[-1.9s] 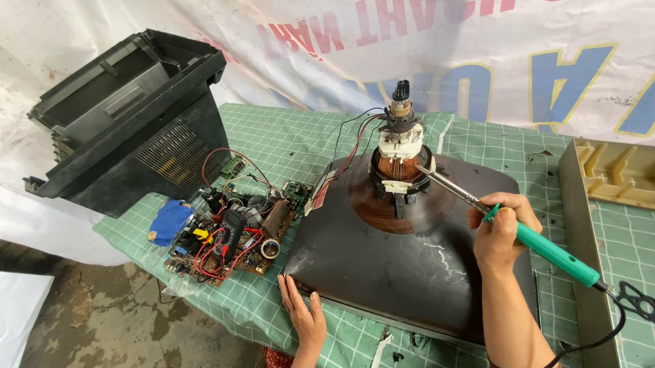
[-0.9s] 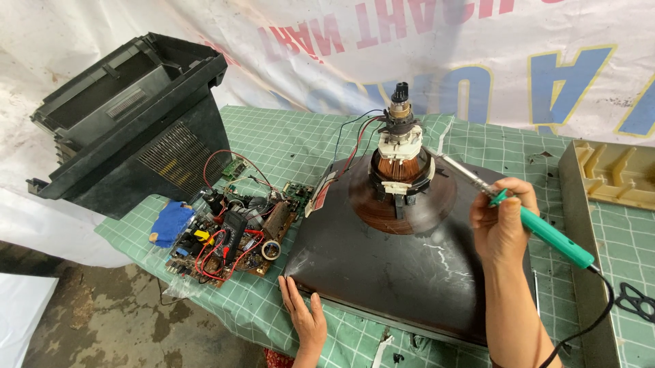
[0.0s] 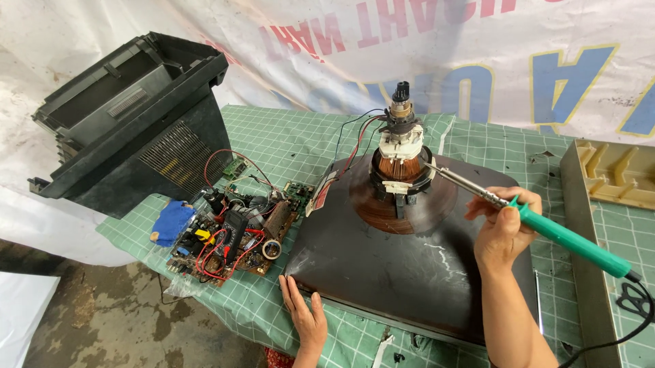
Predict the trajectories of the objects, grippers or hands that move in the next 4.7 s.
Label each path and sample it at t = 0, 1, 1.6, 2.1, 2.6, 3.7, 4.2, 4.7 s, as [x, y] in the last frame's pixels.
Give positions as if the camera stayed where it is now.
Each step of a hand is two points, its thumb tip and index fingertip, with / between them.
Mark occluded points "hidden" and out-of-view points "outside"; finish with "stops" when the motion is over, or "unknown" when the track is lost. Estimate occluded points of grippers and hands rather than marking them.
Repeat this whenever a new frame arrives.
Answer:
green-handled soldering iron: [530, 219] [520, 219] [519, 219] [518, 219] [517, 219] [517, 218] [514, 216] [514, 222]
left hand: [316, 294]/[291, 278] [315, 295]/[291, 278] [315, 294]/[291, 278] [315, 294]/[291, 277] [315, 294]/[290, 278] [315, 294]/[291, 277] [347, 327]/[331, 313] [443, 357]/[440, 349]
right hand: [510, 207]/[509, 196] [494, 205]/[496, 194] [493, 207]/[496, 194] [492, 205]/[492, 194] [492, 206]/[492, 195] [492, 206]/[491, 194] [490, 202]/[488, 192] [490, 208]/[484, 197]

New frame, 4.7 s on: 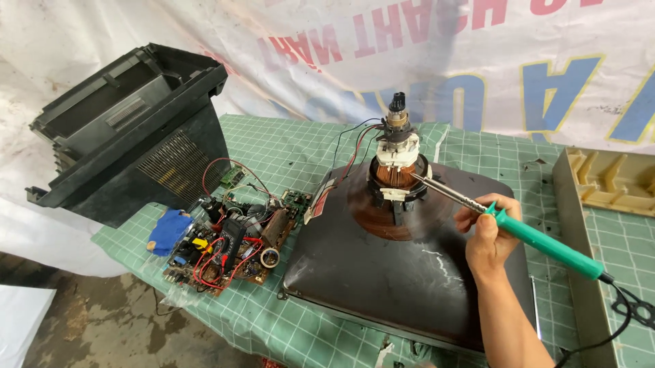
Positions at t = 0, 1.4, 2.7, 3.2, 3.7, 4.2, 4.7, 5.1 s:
green-handled soldering iron: [512, 226] [501, 224] [496, 223] [497, 223] [495, 227] stops
left hand: [444, 363]/[441, 355] [416, 221]/[382, 181] [415, 220]/[380, 180] [414, 220]/[380, 181] [415, 219]/[379, 179] [395, 259]/[382, 249] [421, 268]/[406, 235] [403, 271]/[380, 225]
right hand: [487, 213]/[482, 202] [479, 215]/[487, 201] [474, 216]/[480, 200] stops

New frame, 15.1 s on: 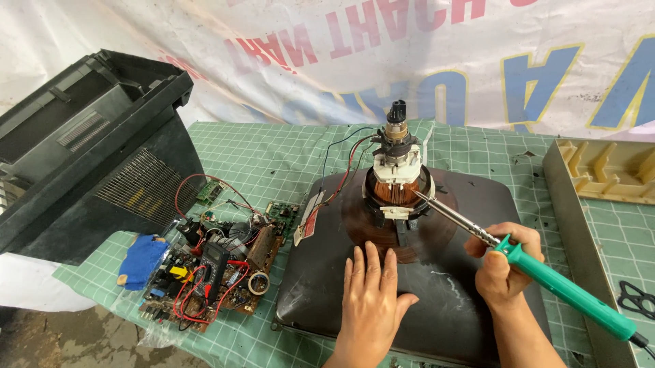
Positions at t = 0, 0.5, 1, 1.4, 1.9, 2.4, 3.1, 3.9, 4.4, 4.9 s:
green-handled soldering iron: [524, 260] [523, 260] [524, 259] [523, 260] [528, 261] [523, 257] [508, 259] [517, 273] stops
right hand: [496, 250]/[498, 232] [496, 250]/[497, 232] [496, 250]/[498, 231] [495, 249]/[497, 231] [502, 251]/[503, 232] [495, 248]/[499, 229] [484, 243]/[494, 226] [504, 257]/[488, 241] [505, 257]/[486, 242] [496, 256]/[485, 239]

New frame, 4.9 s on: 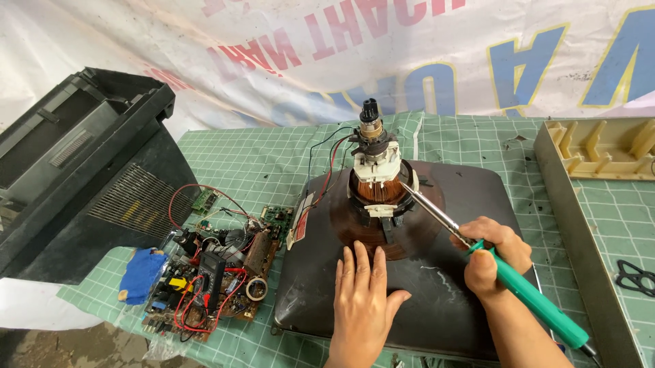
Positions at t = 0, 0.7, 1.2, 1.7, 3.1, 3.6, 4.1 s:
green-handled soldering iron: [497, 266] [499, 264] [509, 254] [514, 248] [524, 242] [519, 232] [512, 228]
left hand: [411, 294]/[380, 253] [411, 294]/[381, 252] [412, 295]/[381, 252] [412, 295]/[381, 252] [366, 314]/[345, 294] [320, 328]/[300, 312] [324, 330]/[304, 314]
right hand: [479, 249]/[469, 233] [485, 250]/[471, 233] [500, 240]/[481, 229] [514, 233]/[486, 226] [515, 227]/[504, 214] [518, 228]/[496, 209] [488, 221]/[485, 202]

